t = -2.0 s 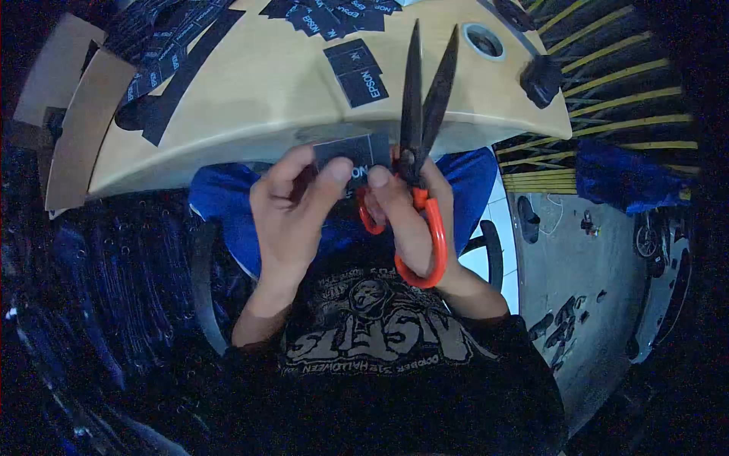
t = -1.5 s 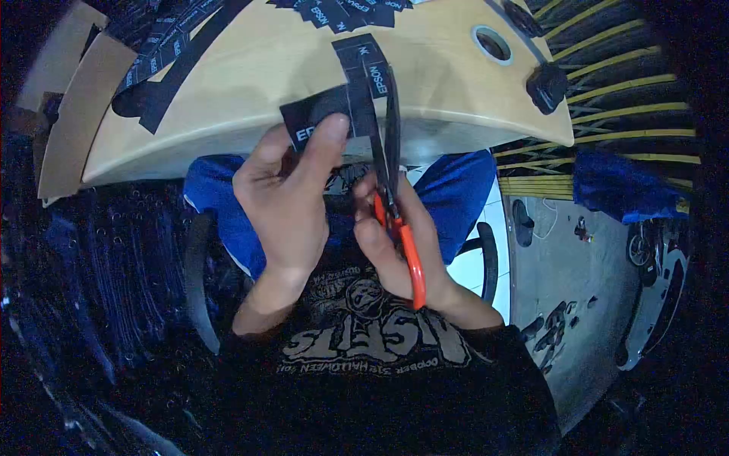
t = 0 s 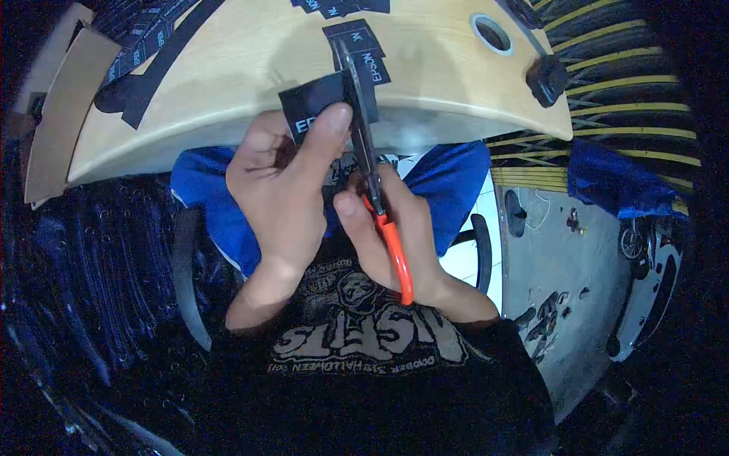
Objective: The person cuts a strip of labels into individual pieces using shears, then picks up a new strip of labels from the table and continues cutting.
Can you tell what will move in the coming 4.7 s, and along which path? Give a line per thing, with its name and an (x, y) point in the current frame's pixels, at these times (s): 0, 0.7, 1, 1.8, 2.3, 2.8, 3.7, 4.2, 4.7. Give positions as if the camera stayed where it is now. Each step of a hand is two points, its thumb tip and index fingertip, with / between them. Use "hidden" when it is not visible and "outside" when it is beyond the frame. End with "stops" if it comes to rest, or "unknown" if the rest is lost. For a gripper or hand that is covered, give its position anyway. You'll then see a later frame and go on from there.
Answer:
orange-handled shears: (374, 188) (362, 193) (356, 202) (433, 235) (438, 231) (431, 219) (431, 149) (408, 158) (391, 206)
black Epson label: (326, 107) (308, 118) (300, 142) (318, 138) outside hidden hidden hidden hidden
black Epson label: (368, 68) (368, 68) (368, 68) (368, 68) (368, 68) (370, 94) (367, 157) (337, 147) (343, 120)
left hand: (335, 116)/(323, 115) (321, 127)/(315, 123) (312, 146)/(308, 149) (332, 154)/(314, 128) outside (340, 130)/(361, 103) (348, 176)/(348, 161) (340, 157)/(336, 160) (357, 136)/(341, 117)
right hand: (332, 206)/(352, 184) (330, 208)/(349, 197) (327, 219)/(345, 209) (414, 251)/(411, 244) (419, 244)/(415, 242) (410, 224)/(409, 226) (386, 157)/(389, 143) (362, 172)/(371, 163) (345, 246)/(369, 201)

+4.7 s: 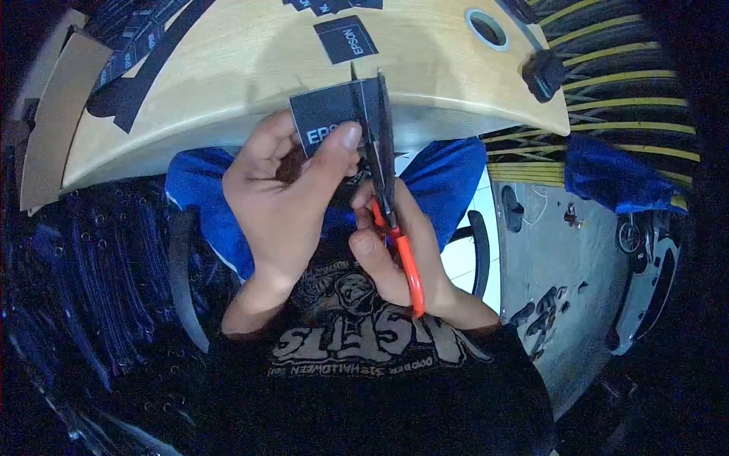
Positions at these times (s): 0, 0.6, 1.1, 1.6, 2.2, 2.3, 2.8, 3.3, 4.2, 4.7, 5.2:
orange-handled shears: (386, 203) (387, 205) (388, 207) (392, 208) (389, 198) (386, 198) (369, 199) (392, 221) (443, 150) (451, 146) (457, 142)
black Epson label: (335, 116) (341, 122) (343, 122) (349, 125) (344, 116) (340, 115) (316, 128) (298, 39) outside stops
black Epson label: (345, 39) (345, 39) (345, 39) (345, 39) (345, 39) (345, 39) (345, 39) (345, 39) (391, 180) (359, 152) (346, 138)
left hand: (349, 131)/(332, 112) (350, 145)/(328, 111) (352, 146)/(330, 112) (360, 144)/(337, 112) (357, 134)/(336, 100) (351, 134)/(331, 101) (331, 139)/(311, 112) (315, 53)/(287, 18) (361, 214)/(391, 198) (354, 181)/(356, 172) (357, 151)/(357, 140)
right hand: (340, 245)/(363, 198) (338, 242)/(360, 201) (342, 262)/(360, 201) (353, 247)/(364, 201) (359, 212)/(370, 209) (357, 211)/(370, 208) (340, 220)/(362, 211) (381, 256)/(379, 240) (417, 156)/(408, 162) (380, 155)/(406, 140) (385, 150)/(412, 129)

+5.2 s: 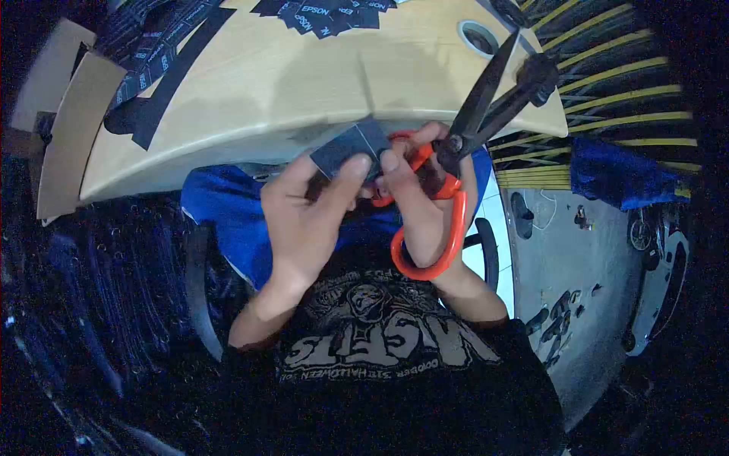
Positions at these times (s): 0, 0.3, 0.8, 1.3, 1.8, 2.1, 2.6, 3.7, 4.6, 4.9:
orange-handled shears: (452, 149) (412, 202) (404, 215) (396, 208) (397, 210) (386, 202) (384, 202) (399, 212) stops
black Epson label: (351, 152) (321, 126) (347, 134) (343, 135) (339, 135) (321, 129) (323, 144) (325, 131) (337, 129) (337, 130)
left hand: (359, 163)/(359, 153) (325, 126)/(329, 123) (360, 146)/(363, 137) (355, 148)/(357, 133) (347, 151)/(347, 134) (327, 139)/(328, 125) (329, 153)/(333, 143) (341, 162)/(346, 159) (345, 156)/(358, 158) (343, 158)/(354, 155)
right hand: (385, 161)/(409, 139) (371, 242)/(387, 197) (355, 259)/(378, 208) (349, 242)/(376, 209) (360, 232)/(381, 218) (350, 223)/(377, 215) (353, 232)/(372, 217) (354, 258)/(374, 202) (352, 249)/(379, 203) (361, 239)/(380, 214)

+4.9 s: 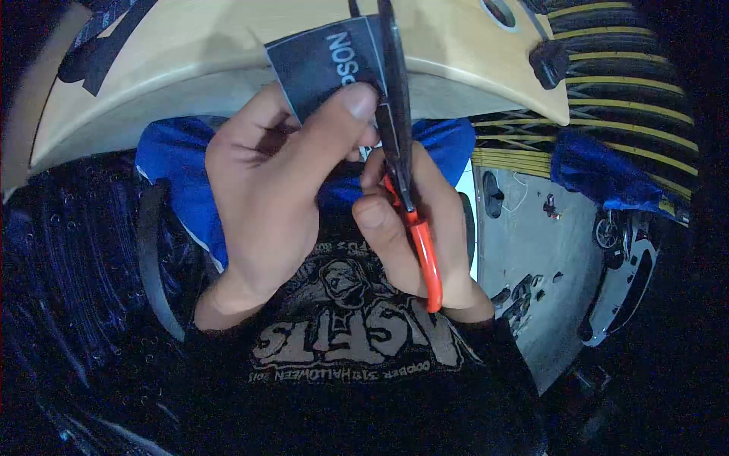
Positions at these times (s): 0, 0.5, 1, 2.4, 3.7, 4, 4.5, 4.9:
orange-handled shears: (403, 180) (395, 182) (387, 177) (500, 136) (390, 207) (387, 205) (381, 206) (381, 203)
black Epson label: (326, 71) (320, 72) (314, 77) (370, 142) (322, 129) (318, 128) (308, 126) (307, 124)
left hand: (343, 94)/(355, 96) (342, 101)/(350, 97) (328, 106)/(339, 98) (395, 157)/(392, 135) (317, 128)/(322, 108) (317, 124)/(322, 105) (310, 121)/(314, 97) (306, 118)/(310, 104)
right hand: (354, 210)/(372, 178) (338, 205)/(376, 171) (338, 194)/(372, 172) (409, 146)/(438, 119) (335, 270)/(359, 202) (337, 251)/(364, 208) (340, 233)/(363, 215) (340, 228)/(365, 215)

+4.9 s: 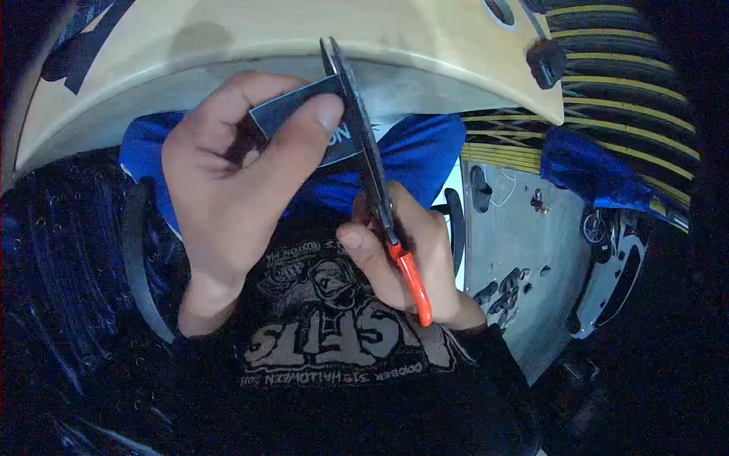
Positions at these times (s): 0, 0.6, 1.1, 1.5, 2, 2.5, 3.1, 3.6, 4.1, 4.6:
orange-handled shears: (380, 207) (379, 210) (381, 201) (384, 189) (397, 216) (376, 191) outside outside outside outside
black Epson label: (306, 124) (302, 125) (310, 113) (303, 104) hidden hidden hidden hidden hidden hidden
long black strip of Epson labels: (96, 40) (96, 40) (96, 40) (96, 40) (96, 40) hidden hidden hidden outside hidden
left hand: (306, 118)/(309, 102) (309, 118)/(312, 102) (313, 103)/(313, 87) (312, 89)/(316, 80) unknown
right hand: (338, 235)/(363, 220) (336, 234)/(365, 222) (339, 222)/(377, 217) (361, 231)/(367, 213) (381, 250)/(378, 241) (350, 222)/(356, 214) outside outside outside outside

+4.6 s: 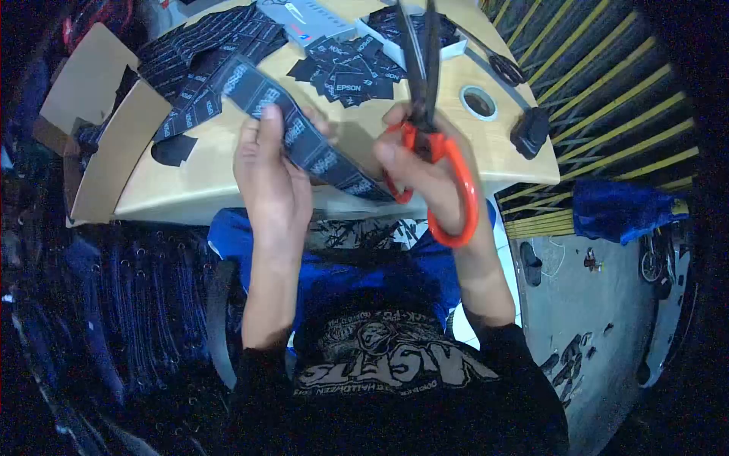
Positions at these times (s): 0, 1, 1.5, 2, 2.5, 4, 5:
orange-handled shears: (424, 119) (435, 91) (402, 227) (392, 219) (390, 215) (375, 197) (408, 168)
long black strip of Epson labels: (298, 137) (325, 134) (329, 105) (349, 126) (350, 128) (328, 128) (332, 180)
black Epson label: hidden hidden hidden hidden hidden (373, 109) (350, 132)
left hand: (264, 107)/(285, 101) (330, 152)/(336, 142) (331, 126)/(334, 116) (345, 151)/(345, 145) (349, 151)/(348, 148) (339, 135)/(348, 148) (360, 195)/(365, 184)
right hand: (378, 150)/(394, 130) (390, 127)/(394, 100) (359, 262)/(376, 221) (347, 255)/(363, 213) (348, 250)/(363, 197) (349, 208)/(364, 194) (378, 180)/(385, 179)

